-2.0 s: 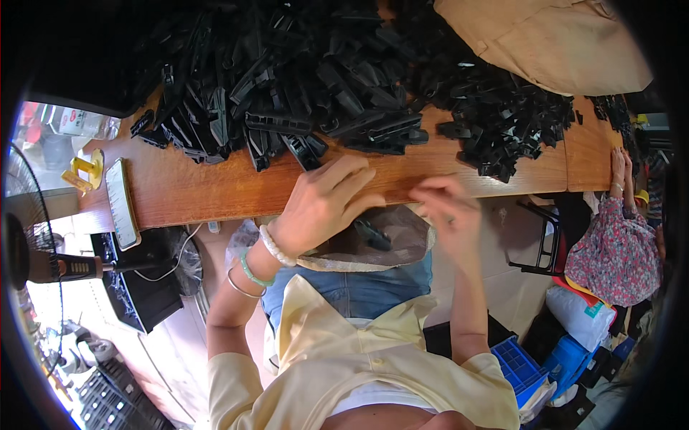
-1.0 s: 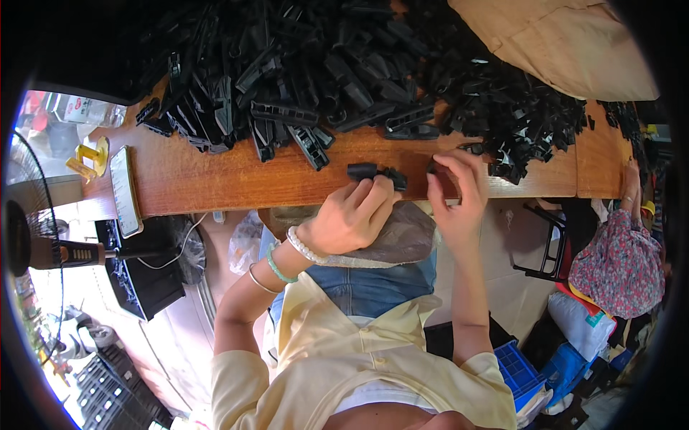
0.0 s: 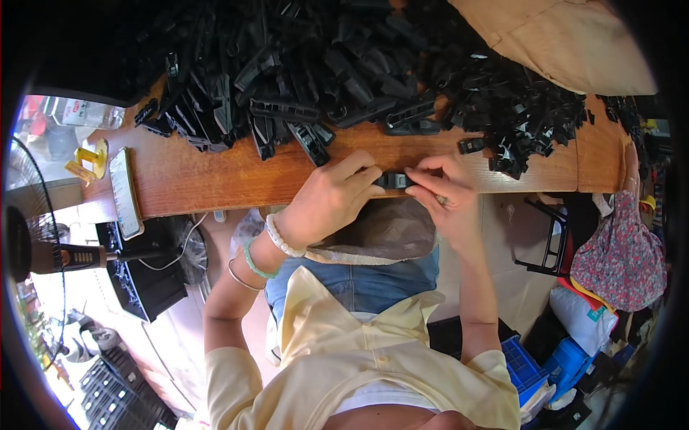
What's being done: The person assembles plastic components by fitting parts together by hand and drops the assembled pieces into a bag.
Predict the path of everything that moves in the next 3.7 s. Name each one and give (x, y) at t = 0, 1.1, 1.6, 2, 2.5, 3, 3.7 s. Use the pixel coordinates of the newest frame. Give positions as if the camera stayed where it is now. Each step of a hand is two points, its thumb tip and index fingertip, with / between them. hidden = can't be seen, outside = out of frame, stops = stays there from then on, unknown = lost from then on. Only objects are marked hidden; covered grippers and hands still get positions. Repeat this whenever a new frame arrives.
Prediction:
long black plastic shell: (413, 128) (389, 178) (394, 218) hidden hidden hidden hidden
small black plastic clip: (470, 145) (414, 179) hidden hidden hidden hidden hidden
long black plastic shell: (410, 112) (410, 112) (410, 112) (413, 159) (415, 171) (407, 177) hidden
left hand: (376, 194)/(376, 176) (365, 188)/(365, 172) (380, 192)/(378, 168) (395, 173)/(398, 155) (399, 175)/(392, 159) (385, 187)/(392, 163) (381, 136)/(385, 115)
right hand: (409, 190)/(408, 172) (410, 194)/(412, 168) (415, 200)/(413, 181) (466, 127)/(454, 101) (449, 152)/(449, 137) (429, 176)/(430, 160) (439, 128)/(442, 104)

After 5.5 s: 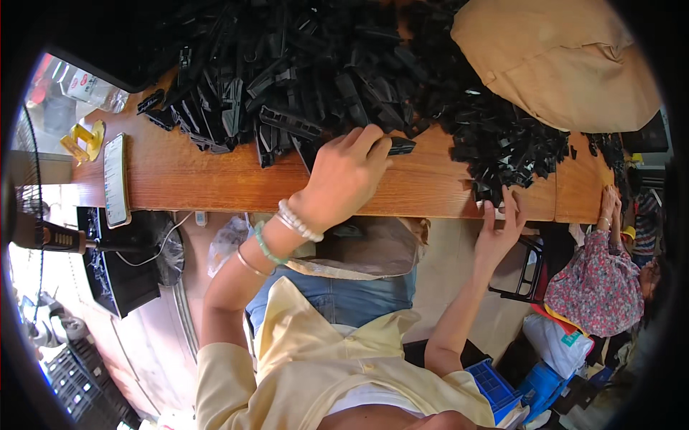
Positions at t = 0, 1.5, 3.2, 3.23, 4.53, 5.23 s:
long black plastic shell: (291, 124) (291, 124) (291, 124) (291, 124) (355, 193) hidden
long black plastic shell: hidden hidden hidden hidden (297, 123) (344, 157)
left hand: (384, 168)/(386, 151) (359, 211)/(365, 194) (336, 194)/(345, 174) (327, 186)/(336, 164) (350, 208)/(355, 190) (317, 178)/(330, 161)
right hand: (481, 202)/(490, 186) (393, 216)/(395, 194) (394, 217)/(395, 197) (399, 216)/(401, 197) (379, 211)/(379, 190) (429, 154)/(437, 135)

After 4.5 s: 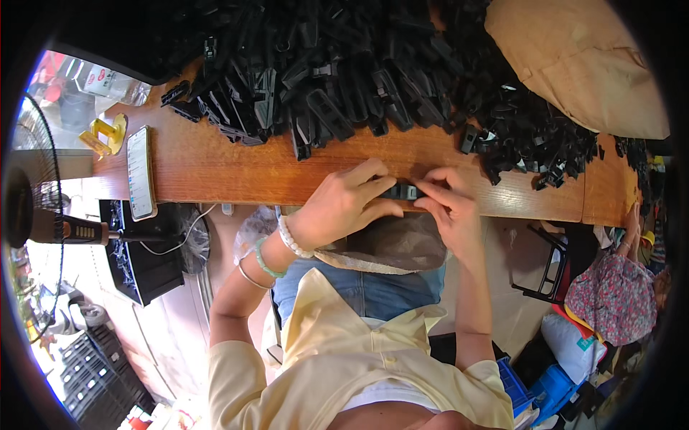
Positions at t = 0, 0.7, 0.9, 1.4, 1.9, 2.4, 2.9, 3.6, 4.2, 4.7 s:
long black plastic shell: (329, 114) (379, 151) (401, 163) (398, 173) (414, 190) (406, 188) hidden hidden hidden hidden
small black plastic clip: hidden (466, 140) (467, 141) (444, 171) (437, 194) (421, 189) hidden hidden hidden hidden
small black plastic clip: hidden hidden hidden hidden hidden hidden (469, 131) (436, 179) (420, 186) hidden
long black plastic shell: hidden hidden hidden hidden hidden hidden hidden (396, 142) (396, 142) (409, 153)
small black plastic clip: hidden hidden hidden hidden hidden hidden hidden (489, 178) (489, 178) (500, 189)
left hand: (384, 203)/(390, 185) (352, 172)/(366, 155) (387, 184)/(393, 170) (395, 202)/(383, 186) (402, 197)/(401, 177) (401, 200)/(403, 180) (365, 130)/(382, 104) (385, 179)/(386, 162) (392, 191)/(394, 175) (397, 171)/(401, 161)
right hand: (412, 206)/(413, 185) (462, 148)/(471, 129) (466, 151)/(475, 132) (441, 181)/(449, 164) (432, 206)/(438, 184) (422, 200)/(423, 180) (471, 143)/(469, 127) (436, 184)/(436, 161) (416, 198)/(419, 178) (487, 176)/(502, 169)

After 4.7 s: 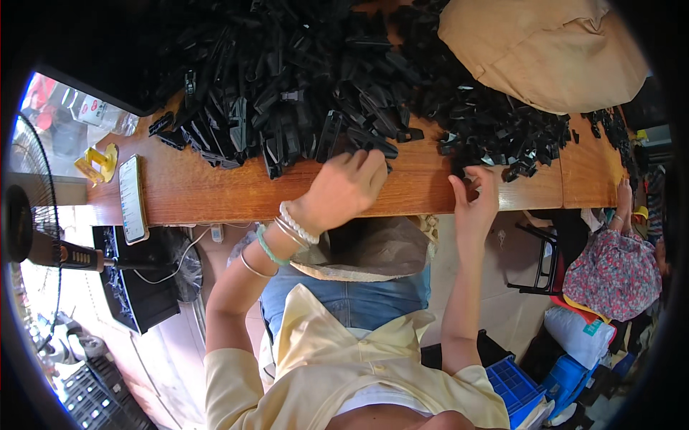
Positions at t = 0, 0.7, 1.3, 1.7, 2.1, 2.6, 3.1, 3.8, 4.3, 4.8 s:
long black plastic shell: (377, 163) (377, 191) (372, 228) hidden hidden hidden hidden hidden hidden hidden
small black plastic clip: (470, 187) (404, 190) hidden hidden hidden hidden hidden hidden hidden hidden
long black plastic shell: (374, 143) (374, 143) (374, 143) (386, 168) (378, 192) (381, 193) hidden hidden hidden hidden
small black plastic clip: hidden hidden hidden (442, 163) (419, 177) (404, 192) hidden hidden hidden hidden
long black plastic shell: (328, 135) (328, 135) (328, 135) (328, 135) (328, 135) (328, 135) (333, 128) (374, 187) (381, 191) (383, 192)
small black plastic clip: hidden hidden hidden hidden hidden hidden (451, 146) (420, 173) (418, 187) (397, 192)
left hand: (367, 181)/(370, 171) (359, 197)/(357, 184) (366, 197)/(370, 176) (376, 184)/(376, 179) (366, 197)/(366, 182) (367, 200)/(366, 185) (341, 143)/(324, 129) (372, 196)/(367, 182) (367, 194)/(374, 178) (378, 202)/(378, 183)
right hand: (457, 176)/(471, 168) (404, 199)/(406, 181) (394, 226)/(392, 210) (444, 170)/(447, 161) (421, 183)/(423, 166) (405, 202)/(406, 182) (443, 164)/(447, 145) (420, 180)/(417, 157) (415, 199)/(423, 178) (398, 203)/(396, 184)

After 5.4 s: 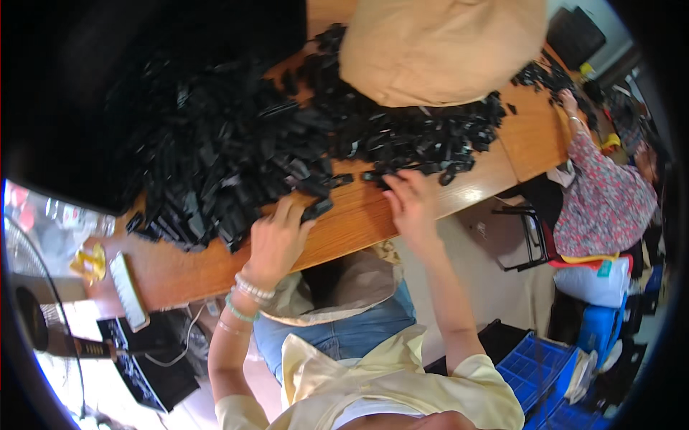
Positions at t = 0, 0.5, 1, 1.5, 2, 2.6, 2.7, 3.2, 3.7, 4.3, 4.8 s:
long black plastic shell: (314, 211) (320, 239) (325, 237) (329, 238) hidden hidden hidden hidden hidden hidden hidden
small black plastic clip: (377, 178) (372, 189) (353, 217) (348, 233) hidden hidden hidden hidden hidden hidden hidden
long black plastic shell: hidden (311, 188) (311, 188) (311, 188) (319, 189) (304, 232) (309, 234) (316, 233) hidden hidden hidden
small black plastic clip: hidden hidden (375, 186) (375, 186) (375, 187) (371, 198) (353, 217) (341, 227) hidden hidden hidden
long black plastic shell: hidden hidden hidden hidden hidden hidden hidden hidden (301, 161) (300, 219) (328, 234)
small black plastic clip: hidden hidden hidden hidden hidden (356, 182) (356, 182) (356, 182) (358, 183) (355, 208) (341, 226)
left hand: (312, 225)/(301, 213) (310, 249)/(304, 239) (316, 247)/(308, 234) (318, 248)/(313, 234) (316, 198)/(316, 189) (304, 241)/(301, 224) (305, 243)/(301, 232) (311, 242)/(305, 229) (303, 185)/(304, 165) (297, 252)/(300, 232) (320, 249)/(316, 232)
right hand: (388, 194)/(388, 177) (376, 191)/(384, 187) (358, 219)/(354, 204) (356, 244)/(346, 225) (386, 196)/(377, 179) (369, 206)/(365, 198) (356, 219)/(344, 208) (344, 236)/(339, 218) (357, 214)/(350, 195) (359, 215)/(359, 200) (350, 235)/(344, 216)

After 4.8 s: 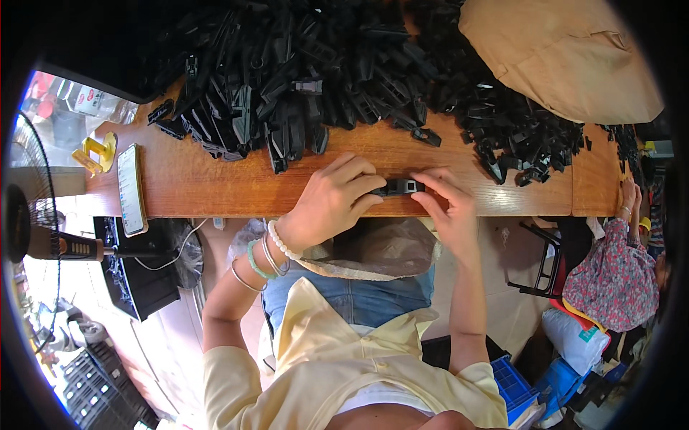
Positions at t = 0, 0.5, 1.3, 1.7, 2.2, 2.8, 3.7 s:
long black plastic shell: (390, 187) (374, 200) hidden hidden hidden hidden hidden
small black plastic clip: (413, 186) (390, 200) hidden hidden hidden hidden hidden
long black plastic shell: (426, 137) (426, 137) (421, 173) (410, 176) (414, 182) (396, 215) hidden
small black plastic clip: hidden hidden (464, 164) (433, 180) (432, 185) (412, 210) hidden
left hand: (375, 201)/(379, 181) (374, 210)/(375, 184) (402, 171)/(408, 156) (393, 186)/(395, 167) (395, 188)/(402, 171) (396, 186)/(395, 171) (398, 111)/(410, 86)
right hand: (412, 197)/(414, 175) (397, 204)/(397, 184) (460, 173)/(463, 150) (432, 190)/(434, 168) (435, 196)/(435, 176) (433, 205)/(418, 189) (439, 135)/(442, 112)

